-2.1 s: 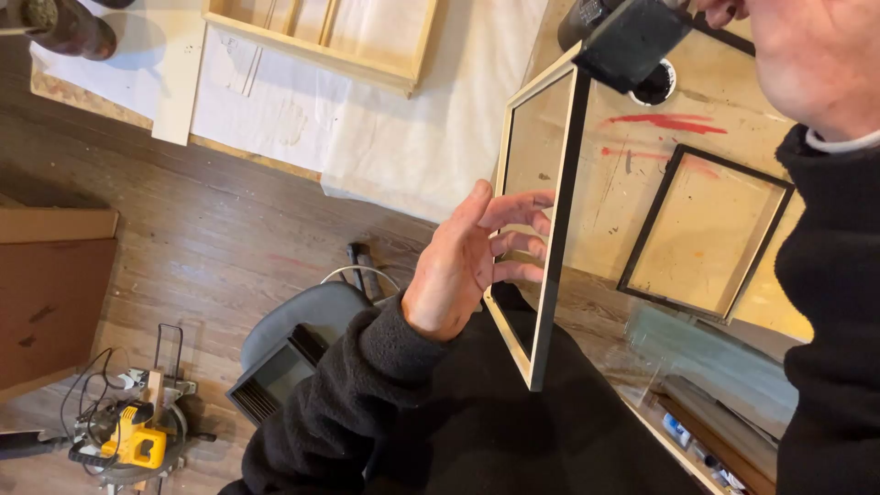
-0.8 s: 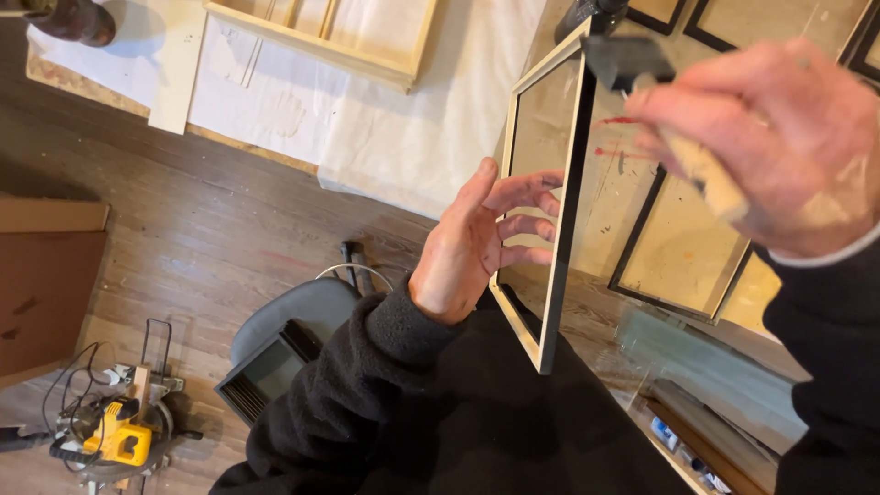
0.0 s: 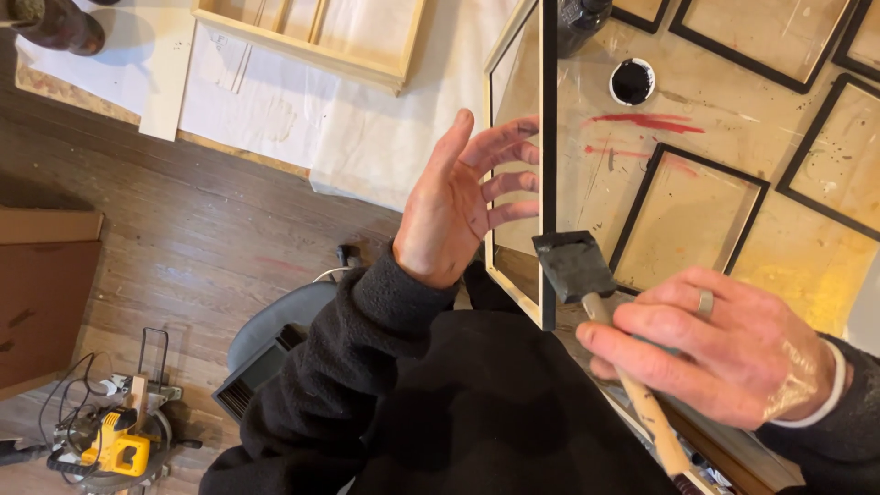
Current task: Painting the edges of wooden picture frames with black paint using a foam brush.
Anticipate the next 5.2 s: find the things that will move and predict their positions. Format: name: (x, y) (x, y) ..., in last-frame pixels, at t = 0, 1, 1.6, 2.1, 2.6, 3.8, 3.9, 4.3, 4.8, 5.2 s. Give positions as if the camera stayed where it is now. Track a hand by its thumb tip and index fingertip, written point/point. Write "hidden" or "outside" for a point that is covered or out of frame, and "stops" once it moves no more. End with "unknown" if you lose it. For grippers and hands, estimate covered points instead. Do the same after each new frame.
black-painted wooden picture frame: (520, 151) (508, 144) (516, 152) (511, 152) (509, 153) (521, 182) (513, 180) (501, 182) (517, 190) (537, 192)
foam brush with wooden handle: (612, 337) (625, 307) (626, 369) (617, 408) (654, 365) (723, 73) (728, 51) (614, 163) (612, 167) (651, 177)
left hand: (460, 116)/(539, 130) (437, 111)/(521, 114) (446, 107)/(531, 110) (438, 107)/(524, 107) (439, 109)/(525, 112) (456, 141)/(535, 161) (452, 143)/(532, 165) (464, 139)/(539, 164) (509, 142)/(573, 170) (484, 142)/(528, 169)
right hand: (602, 369)/(588, 322) (613, 340)/(604, 304) (620, 413)/(612, 372) (619, 442)/(604, 405) (690, 414)/(663, 373) unknown

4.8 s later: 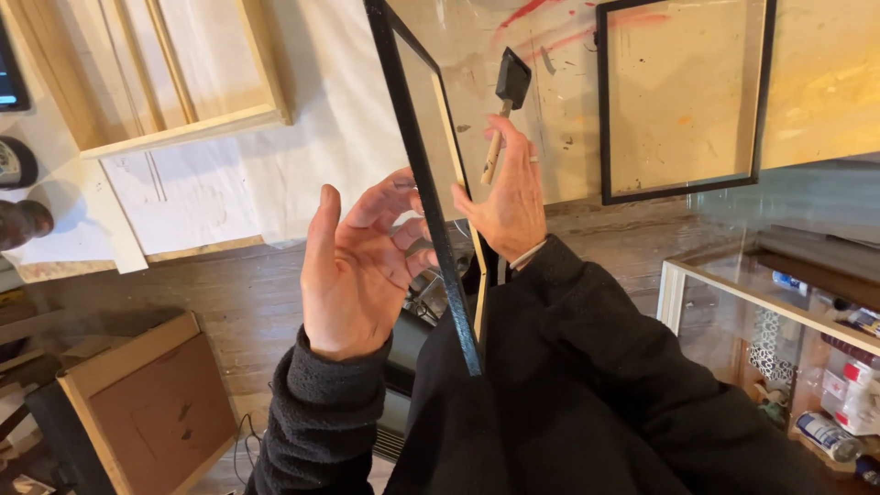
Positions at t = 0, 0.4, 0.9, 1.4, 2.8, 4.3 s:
black-painted wooden picture frame: (433, 179) (471, 158) (487, 138) stops
foam brush with wooden handle: (503, 115) (570, 90) (588, 69) (604, 60) outside (621, 187)
left hand: (320, 190)/(412, 177) (346, 169)/(408, 169) (352, 141)/(409, 149) (358, 133)/(379, 136) (414, 304)/(409, 301) (424, 322)/(418, 317)
right hand: (453, 189)/(494, 115) (515, 160)/(557, 92) (540, 134)/(574, 74) (573, 98)/(598, 64) outside (617, 184)/(612, 181)

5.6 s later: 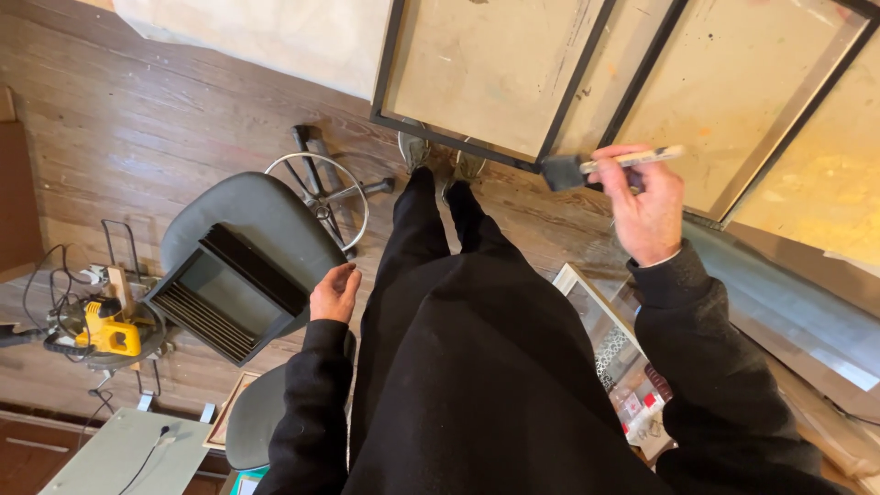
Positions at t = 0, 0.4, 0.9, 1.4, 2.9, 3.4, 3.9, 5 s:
foam brush with wooden handle: (608, 165) (622, 146) (611, 143) (632, 107) outside outside outside outside
left hand: (356, 273)/(350, 265) (357, 274)/(351, 266) (359, 274)/(352, 267) (360, 272)/(354, 266) (353, 259)/(347, 254) (350, 258)/(345, 252) stops
right hand: (605, 160)/(601, 155) (612, 148)/(607, 144) (605, 138)/(601, 133) (624, 110)/(622, 105) outside/(700, 3) outside outside outside

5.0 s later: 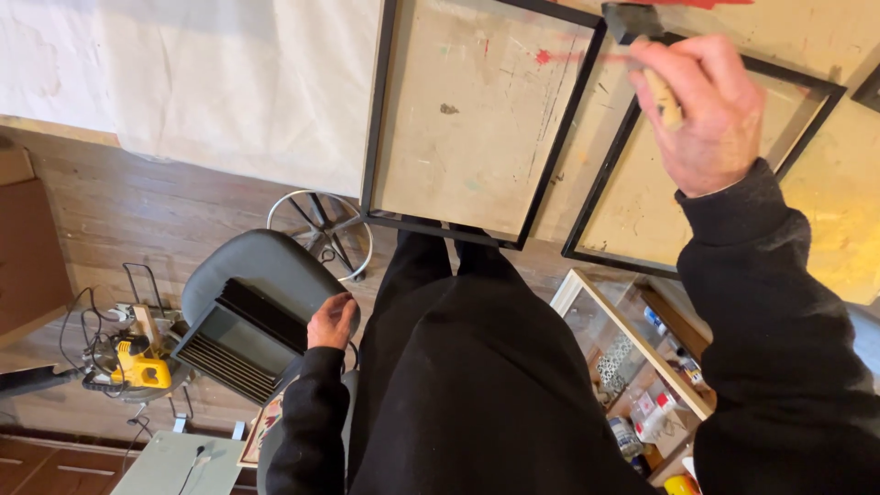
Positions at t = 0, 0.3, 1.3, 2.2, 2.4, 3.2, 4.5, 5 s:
foam brush with wooden handle: (649, 62) (602, 165) (570, 306) (597, 340) (598, 352) (549, 341) (531, 313) (516, 311)
left hand: (351, 300)/(348, 292) (346, 298)/(341, 290) (221, 212)/(218, 200) (167, 183)/(148, 175) (158, 171)/(139, 164) (165, 162)/(148, 149) (166, 176)/(161, 167) (170, 176)/(164, 168)
right hand: (632, 77)/(643, 57) (595, 183)/(597, 162) (560, 317)/(575, 305) (576, 341)/(600, 342) (580, 349)/(607, 351) (537, 342)/(558, 338) (510, 317)/(531, 311) (494, 313)/(514, 307)

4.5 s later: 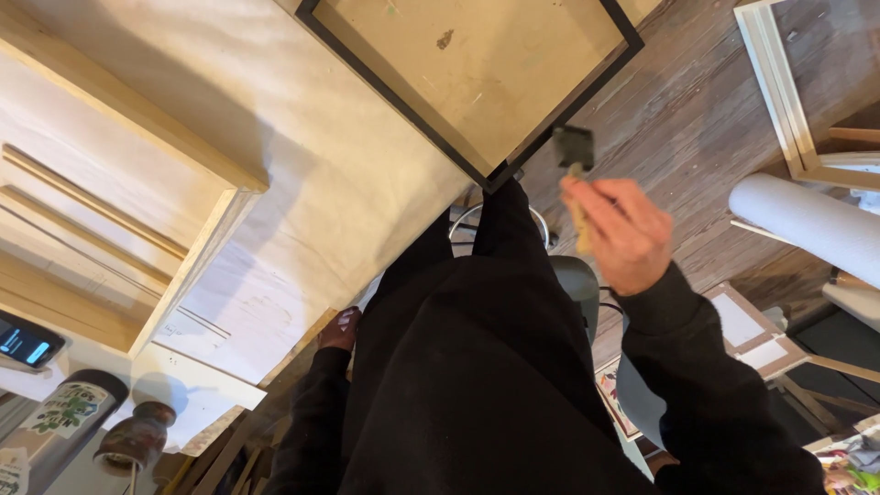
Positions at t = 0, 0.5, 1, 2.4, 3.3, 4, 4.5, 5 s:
foam brush with wooden handle: (576, 182) (561, 195) (542, 208) (516, 239) outside outside outside outside
left hand: (359, 312)/(356, 308) (360, 310)/(358, 308) (362, 309)/(360, 311) (365, 305)/(360, 305) (392, 295)/(391, 295) (491, 295)/(490, 293) (493, 283)/(492, 282) (491, 276)/(491, 275)
right hand: (566, 203)/(568, 183) (548, 214)/(551, 195) (534, 230)/(531, 210) (509, 261)/(510, 238) outside outside outside outside

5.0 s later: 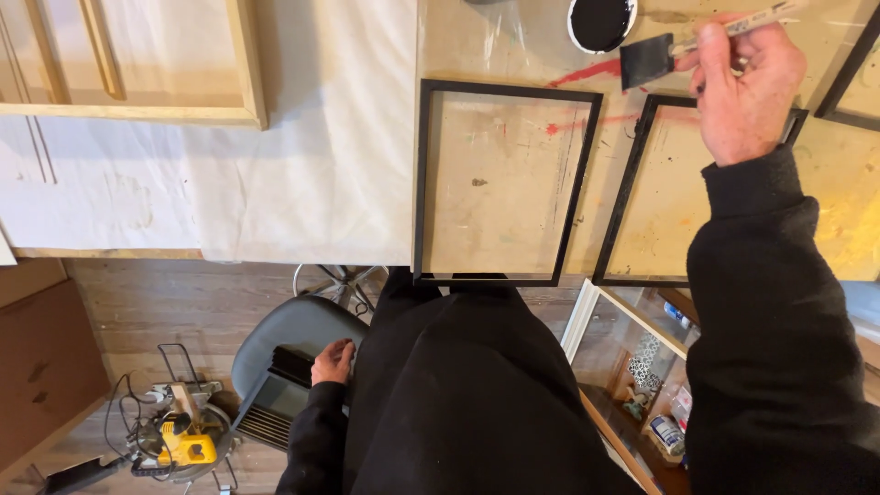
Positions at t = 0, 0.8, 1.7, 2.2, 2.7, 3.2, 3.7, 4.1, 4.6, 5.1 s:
foam brush with wooden handle: (698, 43) (376, 243) (357, 243) (372, 236) (390, 237) (409, 202) (446, 140) (442, 85) (420, 111) (403, 139)
left hand: (350, 344)/(347, 341) (383, 361)/(382, 358) (394, 366)/(393, 362) (391, 366)/(390, 362) (387, 363)/(386, 360) (379, 361)/(378, 358) (371, 359)/(370, 355) stops
right hand: (718, 24)/(708, 39) (370, 247)/(373, 243) (352, 249)/(352, 242) (366, 235)/(366, 230) (384, 236)/(385, 229) (404, 199)/(406, 195) (436, 136)/(443, 127) (437, 90)/(445, 88) (410, 109)/(415, 102) (398, 133)/(390, 130)

